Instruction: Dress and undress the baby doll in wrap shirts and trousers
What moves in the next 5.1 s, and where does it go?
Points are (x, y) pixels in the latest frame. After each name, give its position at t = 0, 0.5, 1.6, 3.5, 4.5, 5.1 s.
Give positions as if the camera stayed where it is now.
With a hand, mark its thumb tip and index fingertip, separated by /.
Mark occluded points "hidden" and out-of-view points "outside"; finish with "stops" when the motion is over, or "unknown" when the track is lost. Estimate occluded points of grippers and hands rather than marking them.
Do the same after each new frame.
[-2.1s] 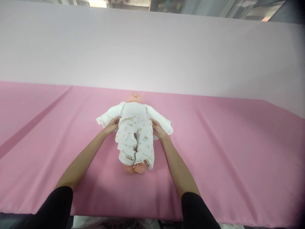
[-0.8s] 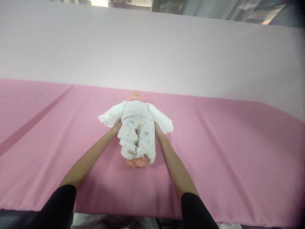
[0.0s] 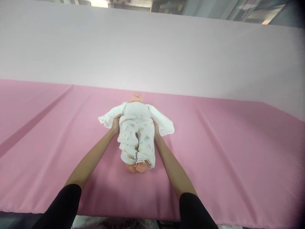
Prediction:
right hand: (148, 119)/(150, 123) (151, 119)/(150, 118) (149, 124)/(148, 124) (149, 127)/(146, 126) (148, 121)/(148, 120) (147, 121)/(149, 121)

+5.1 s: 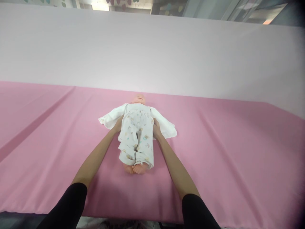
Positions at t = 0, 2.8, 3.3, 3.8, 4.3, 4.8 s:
right hand: (148, 122)/(150, 122) (145, 127)/(147, 126) (145, 126)/(144, 122) (147, 123)/(146, 121) (151, 128)/(148, 124) (152, 120)/(149, 118)

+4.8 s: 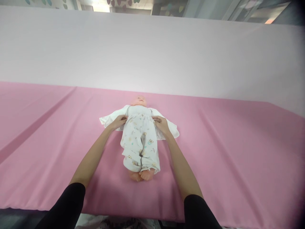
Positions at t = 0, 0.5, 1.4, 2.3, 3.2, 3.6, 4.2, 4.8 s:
white printed baby wrap shirt: (140, 115) (140, 115) (139, 115) (142, 119) stops
left hand: (129, 120)/(129, 121) (127, 120)/(128, 119) (116, 115)/(114, 115) (152, 134)/(156, 127) (138, 110)/(139, 110) (141, 107)/(141, 107) (139, 107)/(141, 107) (139, 107)/(140, 105)
right hand: (154, 121)/(151, 119) (152, 119)/(154, 121) (167, 120)/(166, 119) (168, 120)/(170, 116) (148, 116)/(145, 116) (143, 106)/(143, 107) (146, 108)/(144, 106) (147, 106)/(144, 105)

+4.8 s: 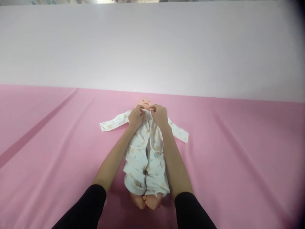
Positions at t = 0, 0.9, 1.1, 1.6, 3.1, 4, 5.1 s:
left hand: (142, 112)/(144, 109) (144, 111)/(143, 110) (143, 112)/(143, 110) (143, 112)/(143, 110) (144, 110)/(145, 106) (146, 119)/(148, 120) (144, 116)/(145, 112)
right hand: (152, 111)/(148, 109) (150, 112)/(146, 109) (148, 112)/(146, 109) (147, 113)/(144, 110) (148, 109)/(146, 109) (155, 123)/(149, 119) (148, 117)/(148, 119)

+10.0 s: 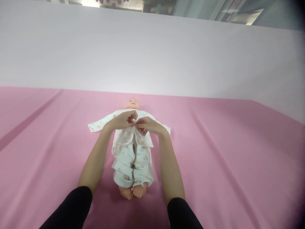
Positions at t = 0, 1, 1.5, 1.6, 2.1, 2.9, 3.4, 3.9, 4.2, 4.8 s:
left hand: (134, 125)/(135, 122) (134, 126)/(137, 123) (136, 126)/(137, 123) (135, 127)/(137, 123) (136, 127)/(138, 123) (132, 129)/(132, 123) (131, 130)/(129, 125) (125, 139)/(126, 132) (122, 140)/(123, 134) (112, 138)/(105, 144)
right hand: (136, 126)/(137, 128) (138, 127)/(137, 126) (138, 127)/(137, 127) (138, 126)/(137, 127) (138, 129)/(136, 129) (137, 129)/(133, 131) (135, 130)/(130, 127) (139, 132)/(138, 131) (147, 140)/(145, 138) (157, 142)/(157, 142)

